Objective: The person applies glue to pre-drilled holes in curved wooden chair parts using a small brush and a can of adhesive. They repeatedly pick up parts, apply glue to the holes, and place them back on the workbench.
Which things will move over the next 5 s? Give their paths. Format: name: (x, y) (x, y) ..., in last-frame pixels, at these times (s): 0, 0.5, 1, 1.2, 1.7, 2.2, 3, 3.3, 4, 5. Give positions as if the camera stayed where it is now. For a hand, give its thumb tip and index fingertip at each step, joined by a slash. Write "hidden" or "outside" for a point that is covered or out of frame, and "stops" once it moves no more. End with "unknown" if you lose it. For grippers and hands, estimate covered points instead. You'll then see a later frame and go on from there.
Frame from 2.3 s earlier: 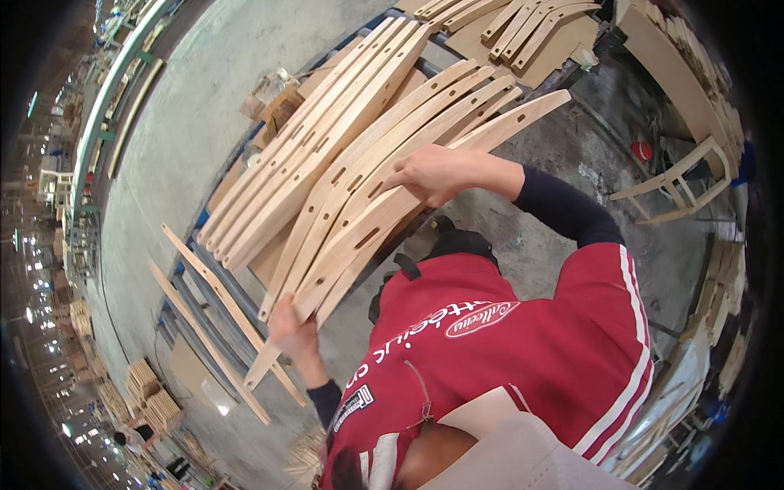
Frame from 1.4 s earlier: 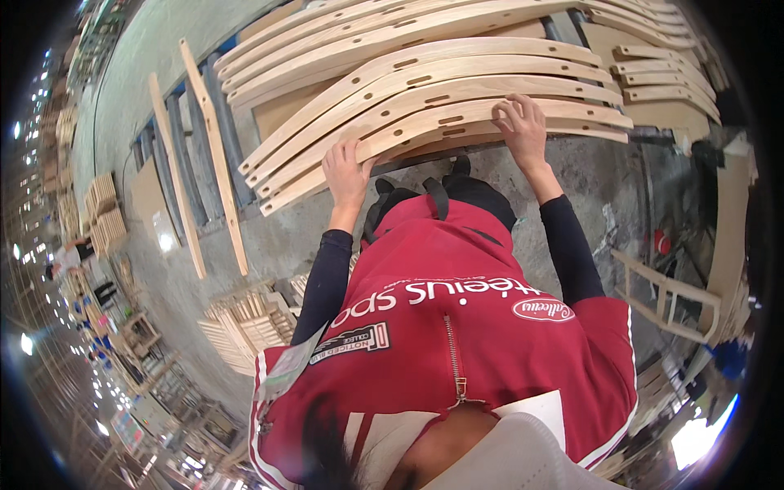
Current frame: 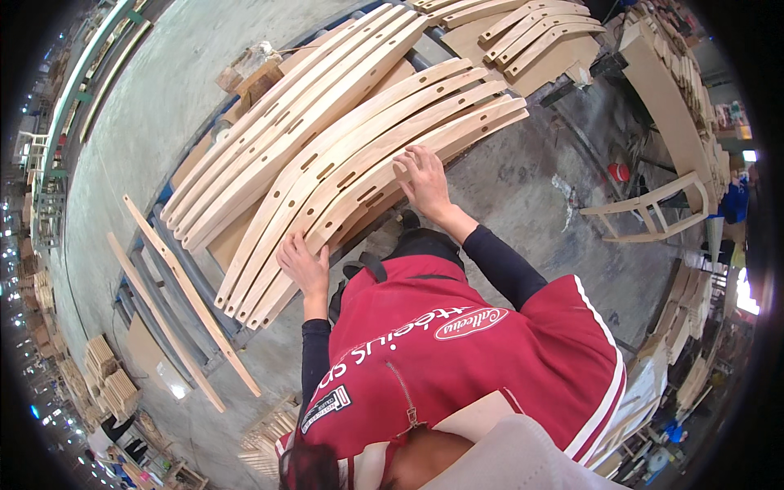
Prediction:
glue can with green handle: (224, 129) (224, 129) (224, 129) (224, 129) (224, 129) (220, 134) (209, 103) (258, 131) (437, 137) (484, 122)
thin wooden glue brush: hidden hidden hidden hidden (317, 52) (331, 46) outside outside (563, 125) (526, 132)
left hand: (324, 248)/(301, 231) (334, 238)/(304, 220) (294, 214)/(262, 208) (241, 184)/(217, 179) (219, 169)/(210, 155) (225, 165)/(215, 152) (195, 146)/(201, 140) (220, 168)/(231, 161) (369, 158)/(375, 153) (439, 116)/(439, 117)
right hand: (403, 181)/(398, 159) (396, 190)/(398, 186) (376, 117)/(368, 128) (342, 71)/(335, 71) (331, 46)/(324, 39) (335, 38)/(333, 38) outside outside/(495, 9) (564, 123)/(548, 116) (519, 133)/(515, 134)

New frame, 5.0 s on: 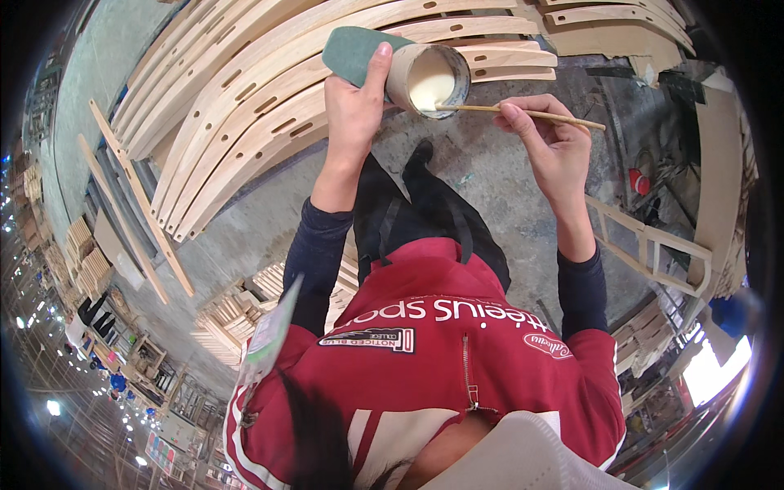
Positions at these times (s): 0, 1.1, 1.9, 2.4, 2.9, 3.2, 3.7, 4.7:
glue can with green handle: (428, 81) (412, 90) (402, 103) (393, 100) (392, 73) (407, 66) (395, 66) (360, 91)
thin wooden glue brush: (519, 113) (543, 81) (537, 72) (523, 71) (544, 77) (506, 84) (481, 73) (504, 35)
left hand: (385, 46)/(396, 46) (374, 69)/(380, 71) (364, 79)/(369, 81) (356, 80)/(362, 82) (358, 52)/(367, 53) (371, 38)/(379, 36) (365, 40)/(376, 42) (337, 69)/(349, 69)
right hand: (508, 109)/(505, 106) (548, 76)/(548, 75) (542, 69)/(541, 67) (513, 67)/(516, 65) (541, 76)/(539, 67) (493, 86)/(496, 77) (502, 70)/(498, 66) (500, 30)/(504, 31)

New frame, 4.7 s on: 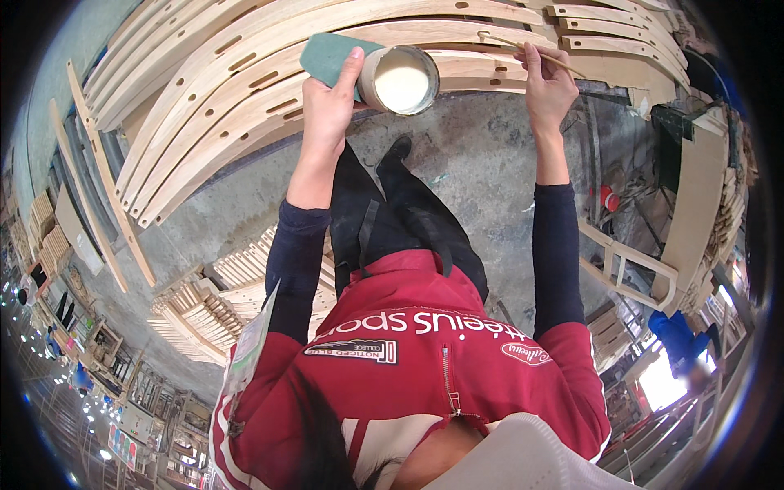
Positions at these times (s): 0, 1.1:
glue can with green handle: (399, 81) (375, 94)
thin wooden glue brush: (533, 53) (549, 29)
left hand: (359, 51)/(367, 54) (334, 67)/(344, 67)
right hand: (529, 47)/(531, 48) (539, 21)/(539, 24)

